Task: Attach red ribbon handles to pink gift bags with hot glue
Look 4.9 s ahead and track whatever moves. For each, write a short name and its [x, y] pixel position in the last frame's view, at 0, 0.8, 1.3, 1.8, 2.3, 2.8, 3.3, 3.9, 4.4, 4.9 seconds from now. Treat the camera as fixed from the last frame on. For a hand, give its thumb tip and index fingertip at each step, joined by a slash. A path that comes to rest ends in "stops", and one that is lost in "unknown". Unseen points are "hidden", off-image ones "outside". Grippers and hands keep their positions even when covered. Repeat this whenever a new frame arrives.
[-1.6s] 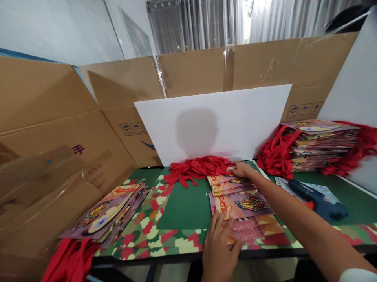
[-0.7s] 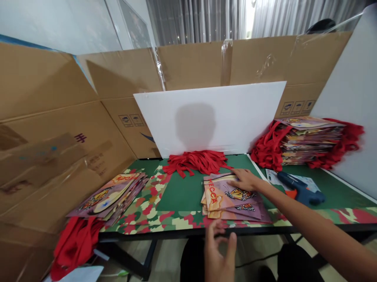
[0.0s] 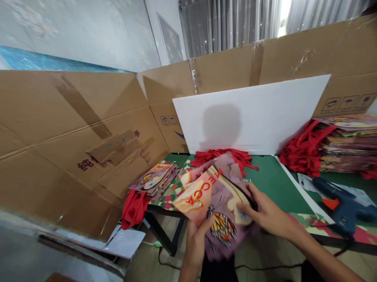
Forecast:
stack of pink gift bags: [217, 205] [220, 171] [207, 172] [183, 179] [188, 176] [190, 177] [185, 178] [184, 175] stops
left hand: [212, 215]/[208, 204] [214, 173]/[211, 172] [202, 172]/[196, 167] [178, 174]/[175, 173] [184, 172]/[181, 169] [191, 180]/[188, 172] [200, 187]/[198, 178] [212, 198]/[216, 192] unknown
right hand: [239, 202]/[236, 190] [226, 173]/[229, 169] [218, 181]/[219, 173] [221, 192]/[220, 196] [222, 191]/[220, 194] [222, 192]/[221, 196] [218, 201]/[218, 189] [261, 191]/[254, 189] unknown

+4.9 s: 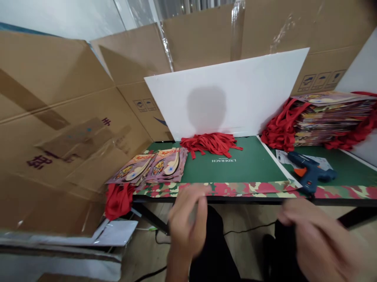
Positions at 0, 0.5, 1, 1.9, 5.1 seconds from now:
pink butterfly gift bag: hidden [182, 170] [229, 176] [236, 174] [231, 169]
left hand: [201, 194]/[198, 181] [195, 189]/[197, 184] [219, 190]/[221, 183] [228, 194]/[229, 178] [234, 170]/[228, 163]
right hand: [290, 216]/[273, 203] [238, 193]/[236, 184] [246, 185]/[251, 175] [242, 177]/[240, 170] [229, 171]/[229, 163]

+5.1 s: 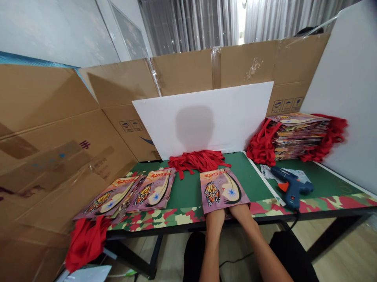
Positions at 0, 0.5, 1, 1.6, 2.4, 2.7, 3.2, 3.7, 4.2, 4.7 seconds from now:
pink butterfly gift bag: [223, 190] [222, 190] [222, 190] [226, 190] [223, 187] [217, 188] [217, 186] [221, 187] [221, 187] [212, 186]
left hand: [225, 192]/[219, 184] [222, 190]/[216, 183] [225, 215]/[225, 198] [217, 205]/[223, 192] [217, 190]/[221, 181] [209, 193]/[214, 183] [209, 197]/[214, 184] [213, 198]/[218, 186] [210, 199]/[216, 186] [209, 218]/[214, 206]
right hand: [220, 192]/[220, 183] [218, 195]/[220, 183] [222, 205]/[215, 195] [224, 204]/[217, 191] [222, 204]/[213, 204] [225, 204]/[220, 200] [226, 201]/[219, 193] [233, 214]/[226, 211] [240, 226]/[226, 217] [230, 218]/[219, 212]

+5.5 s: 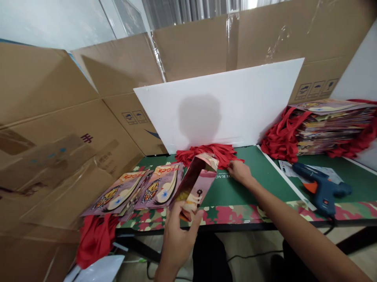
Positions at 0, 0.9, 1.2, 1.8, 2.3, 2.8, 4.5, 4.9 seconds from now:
pink butterfly gift bag: [194, 186] [183, 187] [176, 187] [166, 185] [216, 196] [253, 235] [235, 258] [226, 264]
red ribbon handle: hidden hidden hidden [244, 99] [256, 231] outside outside outside
left hand: [196, 209]/[191, 211] [191, 212]/[187, 210] [180, 210]/[170, 207] [185, 205]/[176, 202] [219, 216]/[204, 208] outside/[252, 250] outside/[230, 265] outside/[213, 269]
right hand: [228, 168]/[228, 168] [224, 169]/[225, 167] [226, 167]/[226, 168] [265, 107]/[260, 111] [256, 178]/[265, 186] outside/[278, 279] outside unknown

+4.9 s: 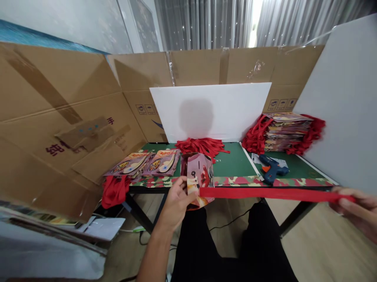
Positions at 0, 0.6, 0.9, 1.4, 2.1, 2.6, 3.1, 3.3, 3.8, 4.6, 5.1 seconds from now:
pink butterfly gift bag: [199, 177] [215, 198] [214, 196] [206, 191] [207, 188] [206, 193] [208, 193] [209, 192] [208, 193] [209, 193] [207, 163]
red ribbon handle: [274, 194] [229, 218] [238, 214] [229, 214] [229, 211] [238, 217] [245, 234] [246, 217] [240, 219] [233, 219] [240, 206]
left hand: [201, 190]/[193, 183] [220, 197]/[212, 190] [223, 199]/[211, 186] [219, 203]/[207, 189] [222, 204]/[209, 191] [221, 211]/[210, 195] [224, 212]/[211, 195] [225, 212]/[213, 194] [223, 210]/[212, 193] [224, 210]/[216, 192] [226, 193]/[235, 180]
right hand: [337, 199]/[338, 196] [220, 190]/[220, 192] [232, 188]/[233, 199] [229, 196]/[234, 208] [224, 190]/[221, 194] [226, 199]/[227, 210] [228, 200]/[235, 213] [228, 197]/[235, 212] [225, 192]/[225, 197] [228, 191]/[228, 194] [242, 180]/[246, 183]

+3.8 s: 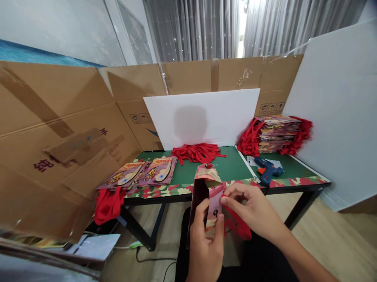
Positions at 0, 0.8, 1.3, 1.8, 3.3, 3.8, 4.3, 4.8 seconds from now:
pink butterfly gift bag: [206, 200] [207, 200] [203, 170] [216, 158] [220, 162] stops
red ribbon handle: [239, 225] [232, 225] [238, 211] [229, 183] [227, 197] [224, 196] [220, 197] [221, 198]
left hand: [222, 216]/[210, 200] [222, 216]/[214, 199] [224, 198]/[231, 185] [222, 169]/[230, 165] [220, 191]/[219, 185] [220, 188]/[217, 181] stops
right hand: [222, 198]/[223, 204] [225, 197]/[226, 200] [238, 184]/[242, 187] [233, 168]/[233, 167] [227, 179]/[228, 178] [231, 179]/[227, 180] [224, 182]/[225, 184] [225, 183]/[225, 183]

